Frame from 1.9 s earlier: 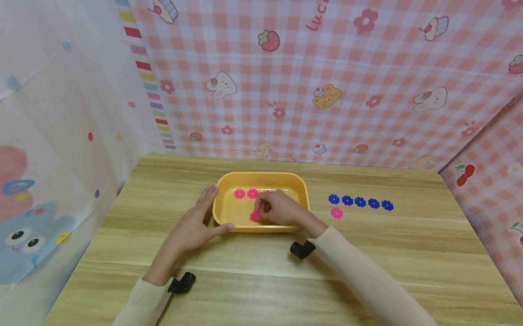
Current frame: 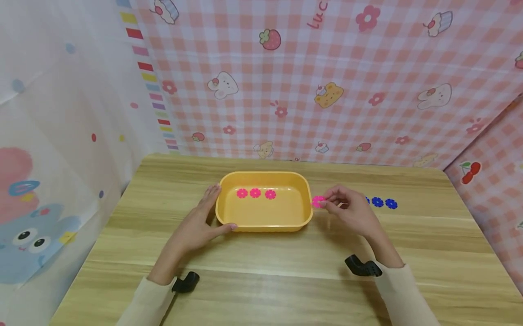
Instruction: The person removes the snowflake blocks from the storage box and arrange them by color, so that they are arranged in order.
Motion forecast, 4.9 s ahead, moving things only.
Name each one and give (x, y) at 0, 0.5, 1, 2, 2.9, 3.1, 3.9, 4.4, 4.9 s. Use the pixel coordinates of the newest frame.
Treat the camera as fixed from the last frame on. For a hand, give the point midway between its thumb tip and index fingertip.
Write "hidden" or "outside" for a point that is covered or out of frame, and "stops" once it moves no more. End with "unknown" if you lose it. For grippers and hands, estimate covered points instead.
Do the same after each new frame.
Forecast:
pink snowflake block: (319, 202) (340, 205) (353, 212) stops
right hand: (318, 201) (339, 203) (353, 209) (340, 193) (301, 183) (289, 185) (269, 191) (269, 197) (268, 201)

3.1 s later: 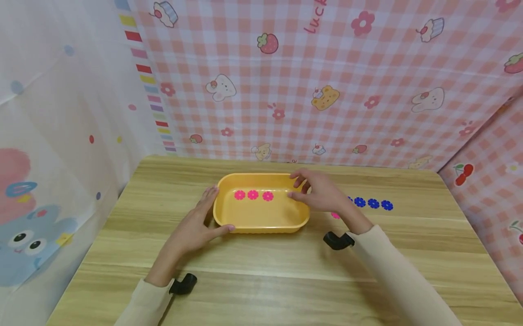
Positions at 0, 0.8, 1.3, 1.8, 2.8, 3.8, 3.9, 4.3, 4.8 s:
pink snowflake block: (268, 196) (268, 196) (268, 197) (266, 203) (268, 201) (306, 194) (313, 195) (336, 198) (357, 208)
right hand: (286, 186) (267, 192) (267, 198) (266, 202) (271, 197) (307, 193) (313, 193) (335, 196) (356, 205)

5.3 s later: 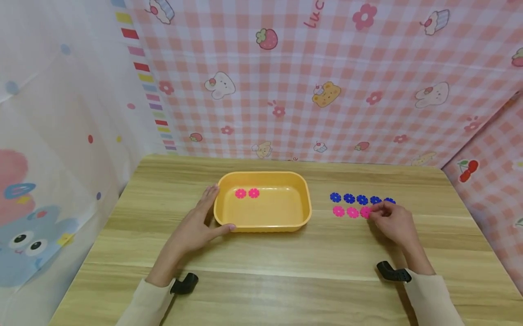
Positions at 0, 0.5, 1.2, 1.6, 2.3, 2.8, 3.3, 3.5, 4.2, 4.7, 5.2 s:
pink snowflake block: (254, 193) (254, 193) (254, 193) (254, 193) (254, 193) (254, 193) (254, 193) (254, 193) (260, 207) stops
right hand: (364, 212) (363, 204) (342, 189) (323, 181) (287, 178) (267, 184) (252, 193) (252, 194) (257, 205) (259, 206) (263, 201)

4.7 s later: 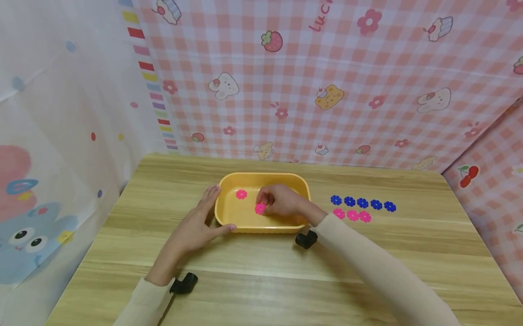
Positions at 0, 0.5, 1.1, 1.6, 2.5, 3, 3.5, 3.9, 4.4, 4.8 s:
pink snowflake block: (260, 209) (263, 206) (274, 196) (291, 192) (346, 191) (367, 199) (379, 214) (380, 218) stops
right hand: (260, 207) (264, 202) (276, 194) (293, 191) (345, 190) (364, 198) (377, 211) (377, 214) (374, 205) (363, 199)

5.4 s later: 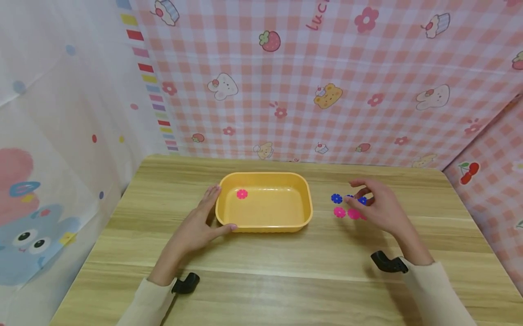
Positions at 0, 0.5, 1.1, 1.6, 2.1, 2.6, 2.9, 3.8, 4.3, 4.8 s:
pink snowflake block: (242, 194) (242, 194) (242, 194) (242, 194) (242, 194) (242, 194) (242, 194) (246, 201) (248, 205) (250, 207)
right hand: (341, 190) (322, 184) (295, 185) (274, 188) (257, 195) (243, 199) (239, 200) (245, 202) (248, 204) (249, 206)

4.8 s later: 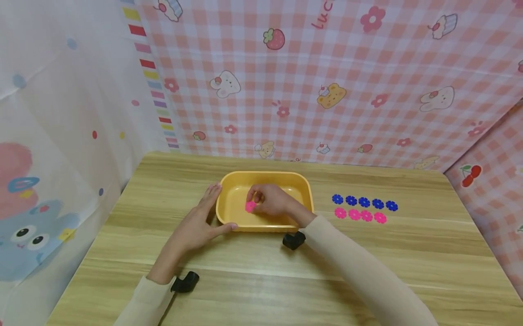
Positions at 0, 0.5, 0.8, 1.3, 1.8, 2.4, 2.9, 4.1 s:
pink snowflake block: (251, 206) (254, 206) (259, 204) (268, 198) (285, 196) (314, 196) (344, 195) (394, 215)
right hand: (250, 205) (256, 202) (262, 200) (270, 196) (287, 195) (313, 194) (342, 194) (392, 211)

